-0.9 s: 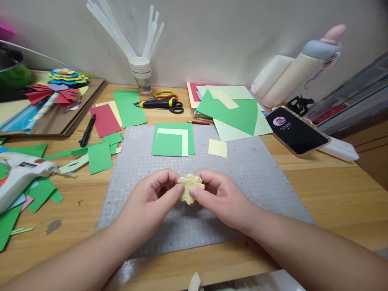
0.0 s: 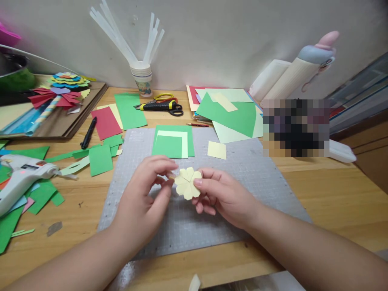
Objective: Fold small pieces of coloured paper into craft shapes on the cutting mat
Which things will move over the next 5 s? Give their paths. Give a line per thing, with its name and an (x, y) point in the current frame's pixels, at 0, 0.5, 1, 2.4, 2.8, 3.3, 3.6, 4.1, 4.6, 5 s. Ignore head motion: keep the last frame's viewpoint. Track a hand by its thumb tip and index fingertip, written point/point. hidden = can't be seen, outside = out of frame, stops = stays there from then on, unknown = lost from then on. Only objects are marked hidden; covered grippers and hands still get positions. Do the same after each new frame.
pale yellow paper flower: (188, 183) (185, 184) (182, 184) hidden hidden (240, 151) stops
small pale yellow paper square: (217, 150) (217, 150) (217, 150) (217, 150) (217, 152) (197, 170) (191, 177) (194, 178) (187, 172) (183, 174)
left hand: (172, 182)/(179, 172) (186, 182)/(182, 182) (187, 184)/(182, 190) (166, 164)/(166, 159) (163, 165)/(166, 163) (171, 171)/(175, 158) (175, 177)/(182, 174) (184, 185)/(187, 182) (176, 174)/(170, 174) (181, 180)/(177, 171)

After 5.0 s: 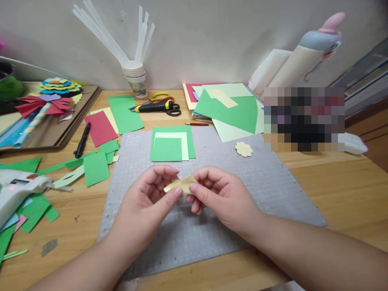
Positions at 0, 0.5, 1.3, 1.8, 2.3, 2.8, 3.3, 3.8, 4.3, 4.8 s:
small pale yellow paper square: (182, 186) (188, 190) (187, 192) (186, 188) (188, 193) (185, 190) (181, 188) (181, 185) (183, 193) (181, 196)
left hand: (182, 187)/(178, 177) (191, 193)/(186, 197) (189, 192)/(188, 196) (184, 190)/(182, 195) (184, 193)/(182, 199) (183, 188)/(179, 195) (179, 184)/(176, 192) (177, 182)/(173, 191) (191, 199)/(184, 207) (178, 188)/(177, 191)
right hand: (186, 186)/(189, 188) (185, 192)/(191, 195) (184, 193)/(192, 194) (186, 188)/(192, 188) (194, 175)/(199, 178) (188, 182)/(191, 190) (179, 198)/(189, 205) (177, 207)/(189, 211) (190, 184)/(194, 195) (188, 192)/(191, 197)

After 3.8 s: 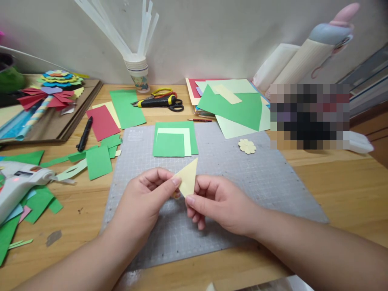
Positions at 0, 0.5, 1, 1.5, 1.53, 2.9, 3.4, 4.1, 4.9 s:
small pale yellow paper square: (187, 178) (189, 184) (187, 188) (189, 195) (190, 193) (187, 204) (191, 189) (188, 190) (187, 191)
left hand: (180, 176)/(177, 186) (194, 194)/(188, 201) (182, 182)/(180, 185) (178, 193)/(177, 198) (176, 192)/(175, 196) (180, 186)/(176, 195) (191, 190)/(182, 196) (190, 183)/(186, 188) (188, 184)/(187, 190)
right hand: (181, 200)/(192, 205) (194, 179)/(198, 189) (192, 186)/(195, 192) (197, 192)/(203, 202) (199, 190)/(204, 200) (194, 186)/(198, 191) (188, 192)/(193, 193) (186, 187)/(191, 194) (186, 187)/(192, 194)

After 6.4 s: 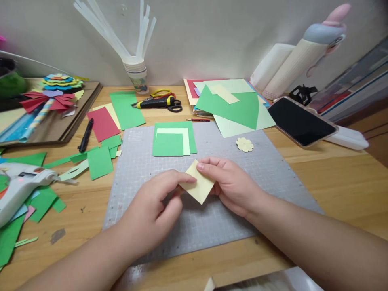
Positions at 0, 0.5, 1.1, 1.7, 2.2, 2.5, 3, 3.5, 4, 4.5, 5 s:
small pale yellow paper square: (198, 182) (188, 179) (183, 181) (190, 183) (188, 184) (189, 188) (191, 182) (191, 182) (193, 187) (195, 189) (188, 181)
left hand: (180, 194)/(197, 185) (185, 181)/(177, 187) (189, 182)/(180, 173) (189, 181)/(184, 186) (189, 180)/(184, 188) (189, 182)/(184, 190) (184, 182)/(182, 192) (183, 182)/(182, 192) (183, 185)/(183, 195) (186, 186)/(186, 198) (180, 179)/(179, 190)
right hand: (194, 165)/(195, 172) (190, 176)/(185, 179) (184, 184)/(188, 182) (183, 185)/(192, 185) (184, 180)/(193, 186) (183, 185)/(193, 191) (185, 188)/(191, 186) (188, 183)/(194, 183) (191, 182)/(201, 180) (201, 164)/(204, 176) (184, 180)/(190, 192)

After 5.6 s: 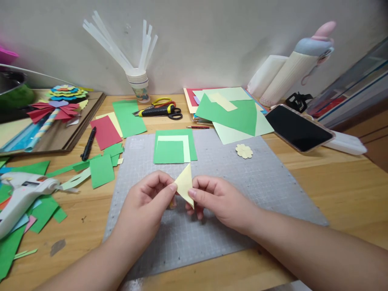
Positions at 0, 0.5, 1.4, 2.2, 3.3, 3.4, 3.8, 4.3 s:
small pale yellow paper square: (185, 185) (182, 181) (190, 190) (192, 205) (190, 204) (187, 198) (185, 194) (198, 193)
left hand: (177, 183)/(175, 194) (173, 181)/(171, 192) (186, 189)/(183, 196) (196, 196)/(191, 213) (187, 193)/(186, 202) (181, 188)/(179, 195) (181, 186)/(179, 193) (176, 188)/(173, 196)
right hand: (184, 192)/(191, 203) (184, 196)/(194, 206) (189, 190)/(199, 200) (197, 180)/(200, 209) (196, 199)/(200, 204) (201, 190)/(205, 196) (192, 190)/(195, 190) (206, 182)/(212, 186)

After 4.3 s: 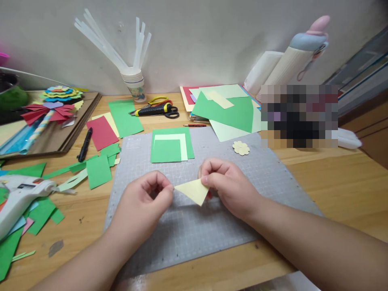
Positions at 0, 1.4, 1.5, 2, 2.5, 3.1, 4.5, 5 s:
small pale yellow paper square: (194, 191) (190, 186) (190, 185) (186, 179) (184, 183) (183, 185) stops
left hand: (172, 186)/(169, 194) (176, 183)/(177, 170) (174, 187)/(185, 183) (181, 187)/(178, 192) (177, 184)/(169, 188) (181, 183)/(174, 176) (181, 182)/(179, 188) (183, 184)/(179, 190)
right hand: (202, 179)/(208, 183) (188, 175)/(188, 185) (188, 175)/(189, 186) (186, 179)/(183, 190) (182, 196)/(182, 183) (181, 186)/(183, 191) unknown

